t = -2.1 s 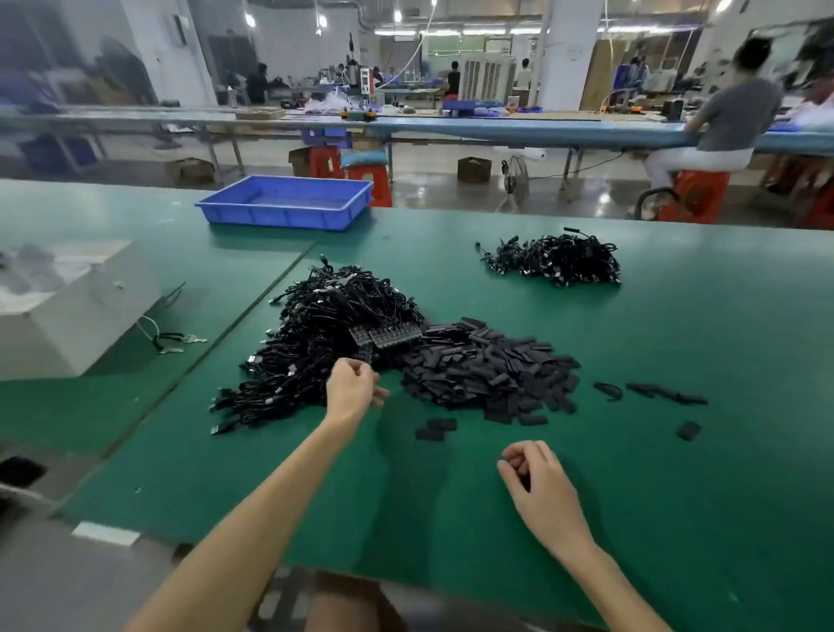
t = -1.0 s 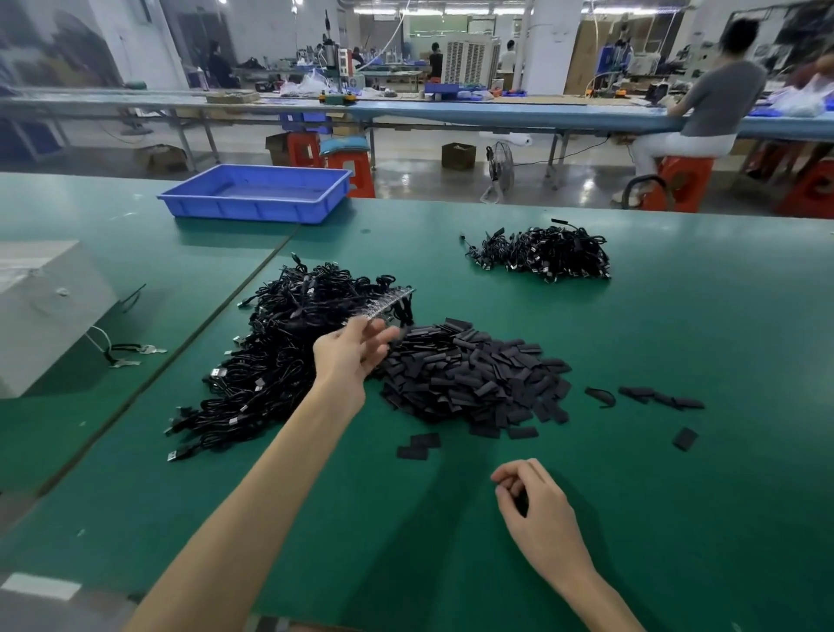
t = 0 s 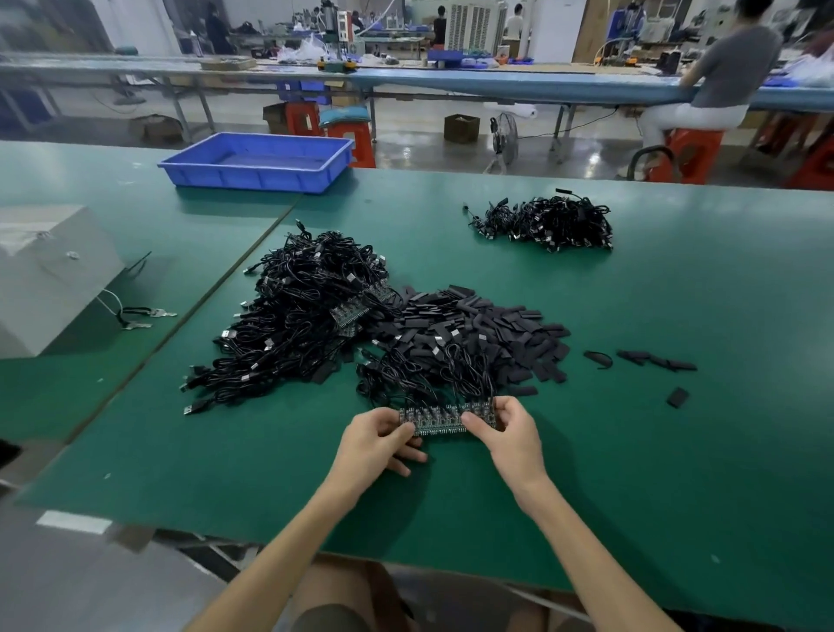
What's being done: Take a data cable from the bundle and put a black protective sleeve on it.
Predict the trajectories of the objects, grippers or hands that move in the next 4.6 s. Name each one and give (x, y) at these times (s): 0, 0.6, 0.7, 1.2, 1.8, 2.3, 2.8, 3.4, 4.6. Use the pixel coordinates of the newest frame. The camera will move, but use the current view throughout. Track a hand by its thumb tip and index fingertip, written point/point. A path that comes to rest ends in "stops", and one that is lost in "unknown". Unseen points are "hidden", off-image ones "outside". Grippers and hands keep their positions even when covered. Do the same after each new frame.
circuit board strip with attached black cables: (447, 418) (451, 423) (452, 424) (452, 426) (450, 425) (457, 407) (464, 412) (464, 418) (365, 335)
left hand: (412, 424)/(409, 433) (413, 423)/(406, 425) (415, 422)/(408, 425) (415, 423)/(408, 425) (413, 423)/(406, 424) (421, 419)/(415, 428) (426, 423)/(418, 430) (422, 426)/(419, 437) (429, 449)/(431, 454)
right hand: (462, 412)/(486, 400) (453, 427)/(491, 404) (453, 426)/(492, 403) (455, 430)/(485, 408) (454, 429)/(480, 412) (441, 416)/(451, 420) (434, 428)/(442, 443) (432, 431)/(438, 439) (354, 358)/(359, 360)

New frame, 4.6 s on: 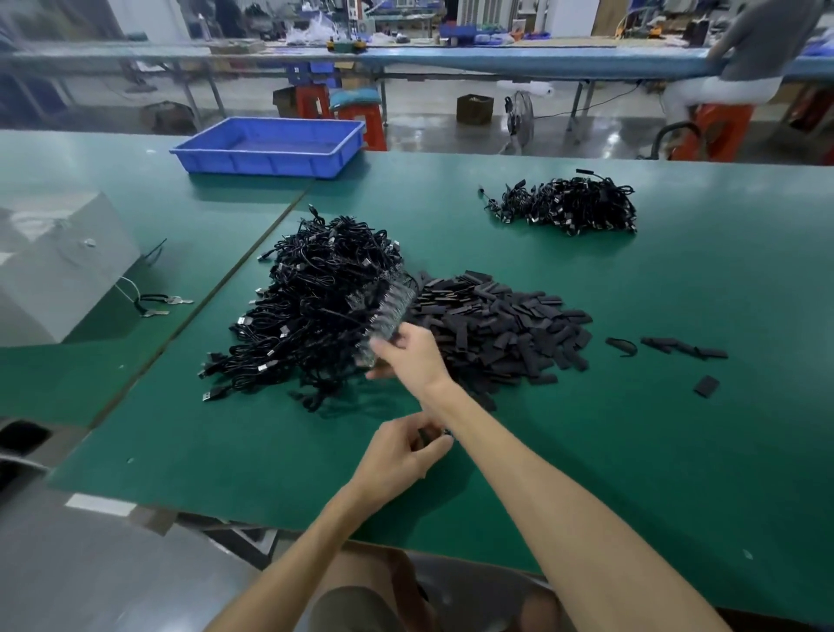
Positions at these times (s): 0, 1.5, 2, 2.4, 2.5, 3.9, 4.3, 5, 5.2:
circuit board strip with attached black cables: (386, 319) (404, 408) stops
coiled black USB cable: hidden hidden (491, 444) (490, 457) (491, 462) (475, 468) stops
flat black protective sleeve: hidden hidden (526, 404) (521, 408) (520, 407) (514, 416) (513, 420) (509, 426) (508, 425)
left hand: (449, 436)/(451, 442) (452, 408)/(455, 393) (467, 365)/(477, 390) (473, 416)/(481, 403) (479, 421)/(476, 411) (477, 417)/(476, 412) (478, 420)/(477, 415) (472, 420)/(477, 415) (480, 424)/(479, 420)
right hand: (372, 343)/(376, 346) (546, 372)/(542, 366) (530, 405)/(519, 395) (516, 411)/(512, 397) (515, 411)/(510, 397) (502, 421)/(501, 407) (501, 420)/(497, 413) (492, 431)/(491, 417) (492, 432)/(491, 417)

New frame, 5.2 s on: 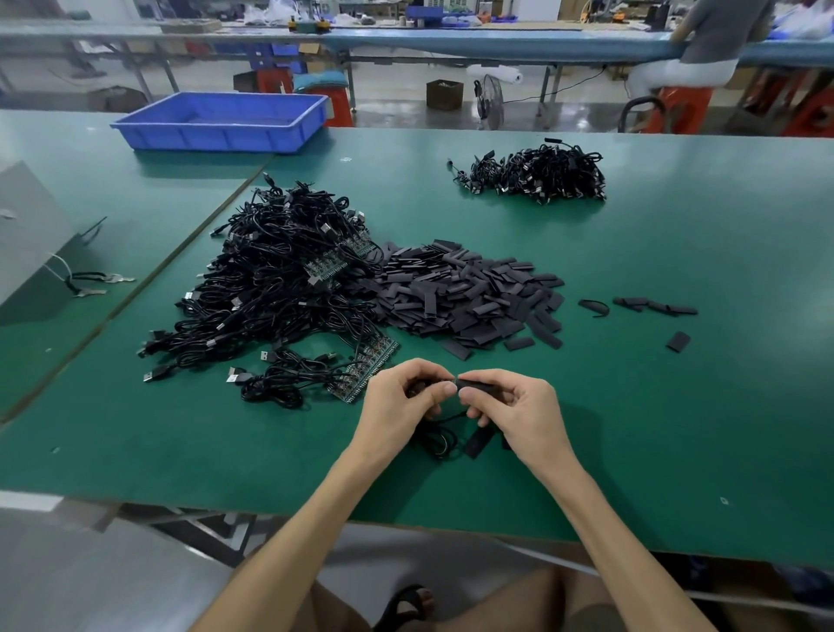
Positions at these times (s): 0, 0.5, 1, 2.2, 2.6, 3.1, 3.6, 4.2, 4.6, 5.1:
coiled black USB cable: (438, 435) (441, 435) (438, 442) (422, 448) (421, 447) (418, 447) (415, 452) (410, 454) stops
right hand: (461, 395)/(460, 379) (474, 383)/(472, 371) (461, 395)/(458, 379) (465, 391)/(466, 377) (460, 398)/(461, 382) (455, 401)/(456, 384) (456, 395)/(463, 384) (464, 397)/(466, 378) (469, 390)/(471, 363) (465, 395)/(472, 385)

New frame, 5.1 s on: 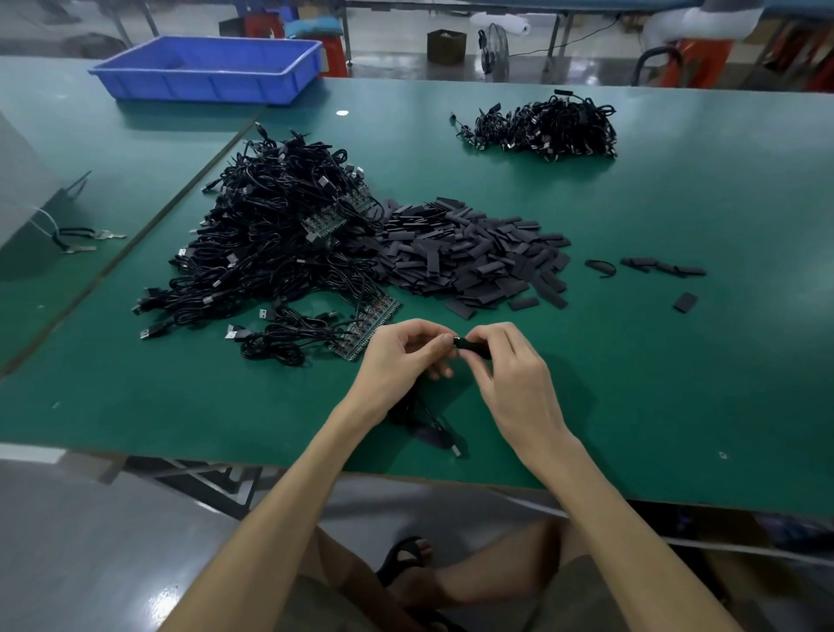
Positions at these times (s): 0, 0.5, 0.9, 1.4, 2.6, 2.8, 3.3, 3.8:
right hand: (469, 352)/(477, 342) (469, 353)/(472, 338) (469, 351)/(472, 337) (468, 349)/(469, 334) (465, 350)/(466, 331) (465, 356)/(461, 337) (469, 348)/(464, 334) (490, 330)/(482, 331)

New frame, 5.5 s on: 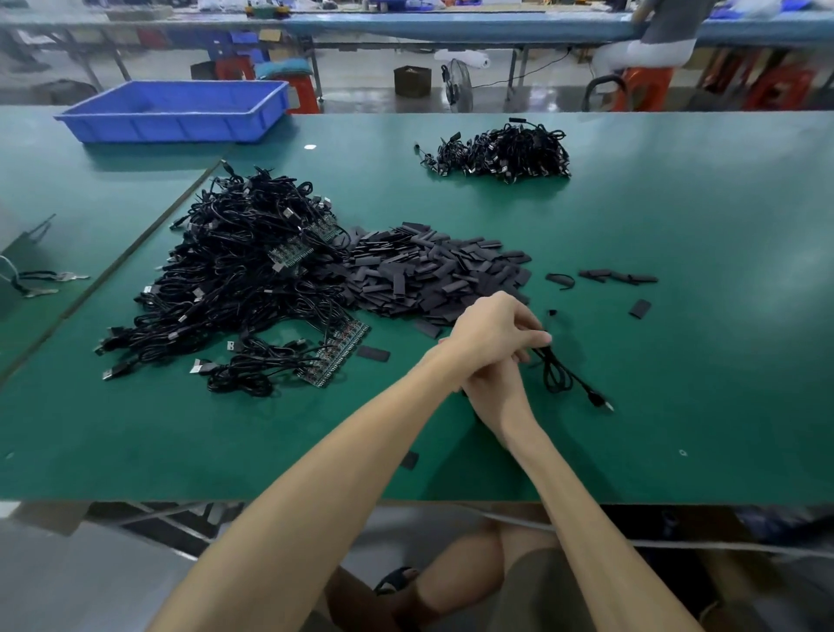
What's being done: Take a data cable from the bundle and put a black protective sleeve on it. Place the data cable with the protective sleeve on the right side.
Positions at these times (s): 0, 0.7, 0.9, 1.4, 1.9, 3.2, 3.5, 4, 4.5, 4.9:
circuit board strip with attached black cables: (334, 352) (334, 352) (334, 352) (341, 342) (342, 355) (277, 387) (284, 391) stops
coiled black USB cable: hidden hidden hidden hidden hidden (381, 268) (499, 321) (524, 404) stops
flat black protective sleeve: (373, 353) (373, 353) (373, 353) (373, 353) (373, 353) (373, 353) (376, 357) (395, 353) (405, 357) (405, 360)
left hand: (547, 336)/(538, 332) (352, 343)/(319, 330) (347, 365)/(306, 351) (328, 348)/(319, 369) (316, 347)/(325, 351) (337, 357)/(318, 350) (377, 355)/(373, 337) (391, 349)/(397, 343) (390, 368)/(406, 349) (394, 368)/(405, 350)
right hand: (460, 364)/(456, 361) (444, 357)/(440, 349) (443, 357)/(438, 350) (442, 356)/(438, 345) (376, 343)/(373, 337) (440, 261)/(436, 252) (493, 234)/(472, 208) (431, 360)/(424, 357) (434, 361)/(422, 354) (430, 362)/(428, 358)

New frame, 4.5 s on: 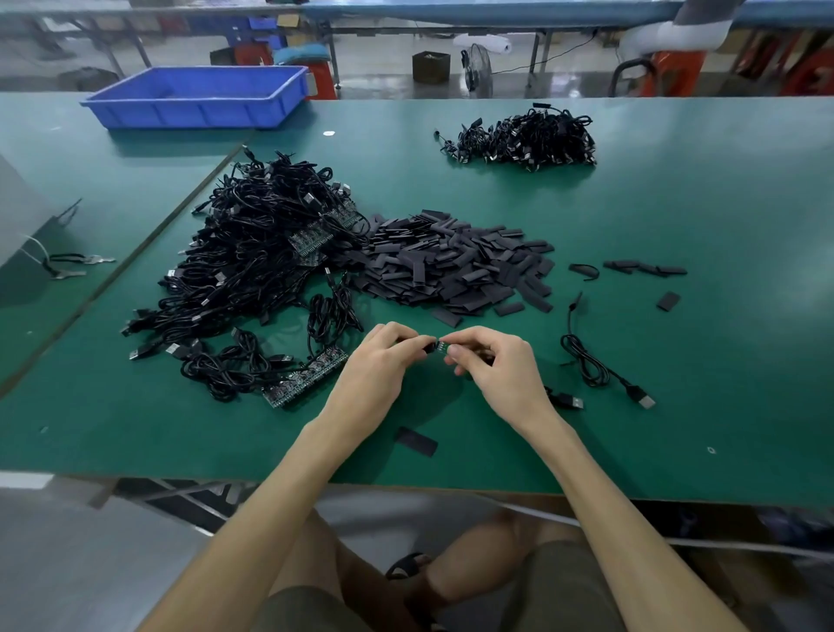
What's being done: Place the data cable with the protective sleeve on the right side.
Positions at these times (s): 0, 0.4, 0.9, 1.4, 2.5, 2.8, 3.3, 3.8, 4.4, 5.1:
coiled black USB cable: (550, 395) (551, 393) (550, 393) (550, 392) (549, 392) (545, 392) (540, 385) stops
flat black protective sleeve: (426, 347) (426, 349) (425, 354) (424, 354) (428, 362) (425, 358) (430, 364) (429, 363) (431, 368) (428, 362)
left hand: (411, 357)/(427, 338) (415, 357)/(426, 339) (399, 362)/(428, 345) (406, 363)/(431, 342) (420, 370)/(435, 353) (418, 363)/(426, 344) (418, 368)/(435, 352) (421, 365)/(434, 346) (414, 368)/(434, 362) (399, 365)/(426, 360)
right hand: (455, 350)/(444, 344) (452, 352)/(450, 347) (447, 362)/(446, 359) (446, 358)/(454, 355) (443, 366)/(450, 361) (442, 358)/(448, 350) (447, 373)/(453, 372) (441, 374)/(451, 376) (438, 377)/(447, 379) (445, 368)/(446, 369)

